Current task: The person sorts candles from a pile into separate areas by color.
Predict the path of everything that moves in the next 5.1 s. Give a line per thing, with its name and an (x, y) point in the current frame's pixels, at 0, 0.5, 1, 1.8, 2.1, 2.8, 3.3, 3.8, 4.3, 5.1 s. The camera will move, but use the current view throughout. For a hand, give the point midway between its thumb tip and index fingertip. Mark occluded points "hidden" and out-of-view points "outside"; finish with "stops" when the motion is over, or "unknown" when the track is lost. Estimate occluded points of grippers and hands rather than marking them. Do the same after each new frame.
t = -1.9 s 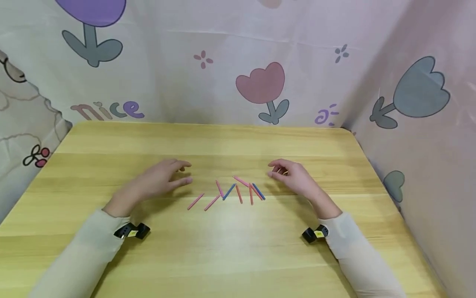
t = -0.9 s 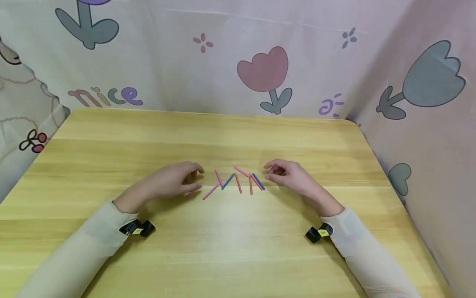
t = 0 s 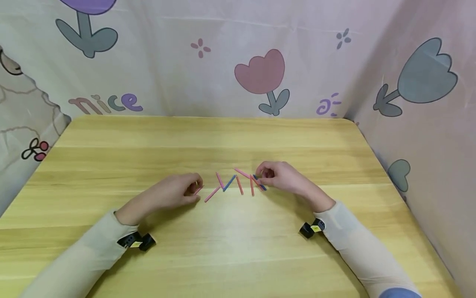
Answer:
pink candle: (198, 190) (198, 192) (199, 193) (197, 194) (196, 193) (185, 180) (175, 173) (172, 170) (164, 167) (159, 163)
left hand: (194, 194) (191, 194) (190, 196) (188, 198) (188, 197) (178, 183) (168, 176) (164, 174) (157, 169) (153, 165)

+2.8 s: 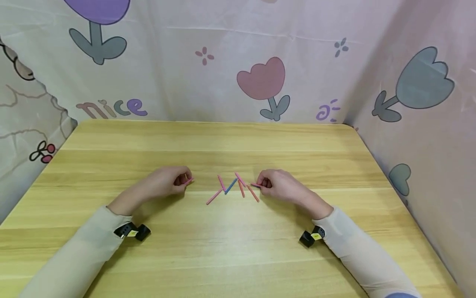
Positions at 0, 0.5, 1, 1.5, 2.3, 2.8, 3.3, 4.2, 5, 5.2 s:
pink candle: (188, 182) (178, 175) (175, 173) (167, 169) (163, 166) (161, 165) (162, 165) stops
red candle: (258, 185) (258, 184) (259, 184) (258, 183) (259, 184) (260, 184) (262, 184) (264, 180) (276, 166) (279, 164)
left hand: (181, 185) (172, 178) (168, 176) (160, 171) (157, 167) stops
right hand: (256, 189) (256, 187) (255, 187) (255, 187) (256, 187) (255, 187) (258, 187) (260, 182) (271, 169) (275, 167)

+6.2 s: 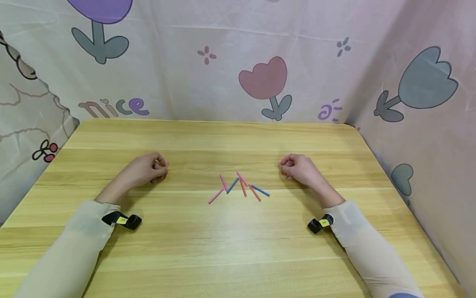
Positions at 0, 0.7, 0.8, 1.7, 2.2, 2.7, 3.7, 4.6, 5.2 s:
left hand: (160, 169) (161, 168) (164, 168) (191, 182) (207, 193) (214, 195) (211, 197) (206, 202) (208, 195)

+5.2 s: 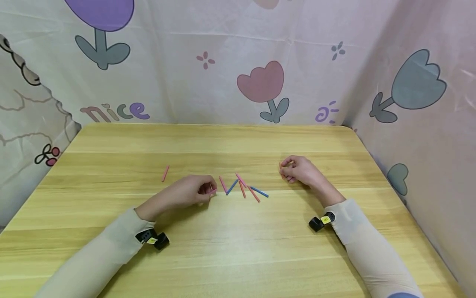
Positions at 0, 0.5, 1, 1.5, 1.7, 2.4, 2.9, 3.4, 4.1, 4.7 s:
pink candle: (211, 193) (205, 180) (197, 173) (190, 173) (187, 173) (176, 171) (168, 169) (164, 171) stops
left hand: (208, 196) (199, 184) (193, 175) (185, 175) (182, 175) (170, 172) (162, 170) stops
right hand: (277, 170) (277, 170) (278, 169) (270, 170) (268, 172) (257, 184) (252, 191) (250, 193) stops

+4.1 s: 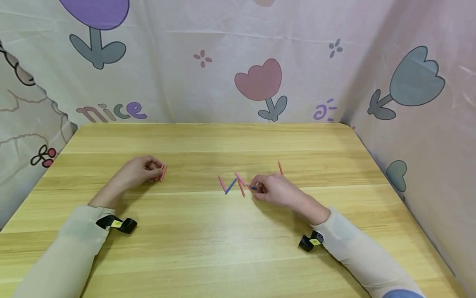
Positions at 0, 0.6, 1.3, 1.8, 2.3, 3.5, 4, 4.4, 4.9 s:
red candle: (253, 192) (252, 191) (252, 193) (254, 193) (255, 191) (255, 186) (257, 183) (263, 180) (268, 174)
right hand: (248, 194) (248, 194) (251, 196) (251, 196) (251, 193) (250, 190) (251, 186) (256, 180) (262, 173)

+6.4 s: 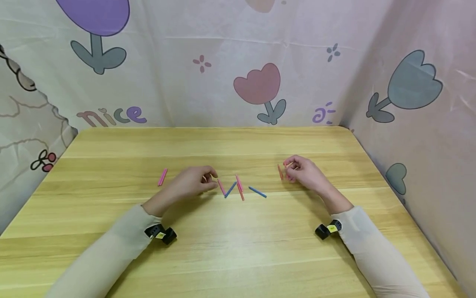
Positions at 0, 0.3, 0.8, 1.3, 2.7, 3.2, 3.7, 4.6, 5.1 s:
pink candle: (221, 187) (221, 188) (222, 189) (221, 190) (214, 184) (215, 187) (213, 186) (211, 178) (210, 180)
left hand: (211, 184) (216, 187) (219, 190) (217, 192) (208, 188) (208, 189) (206, 188) (206, 182) (205, 182)

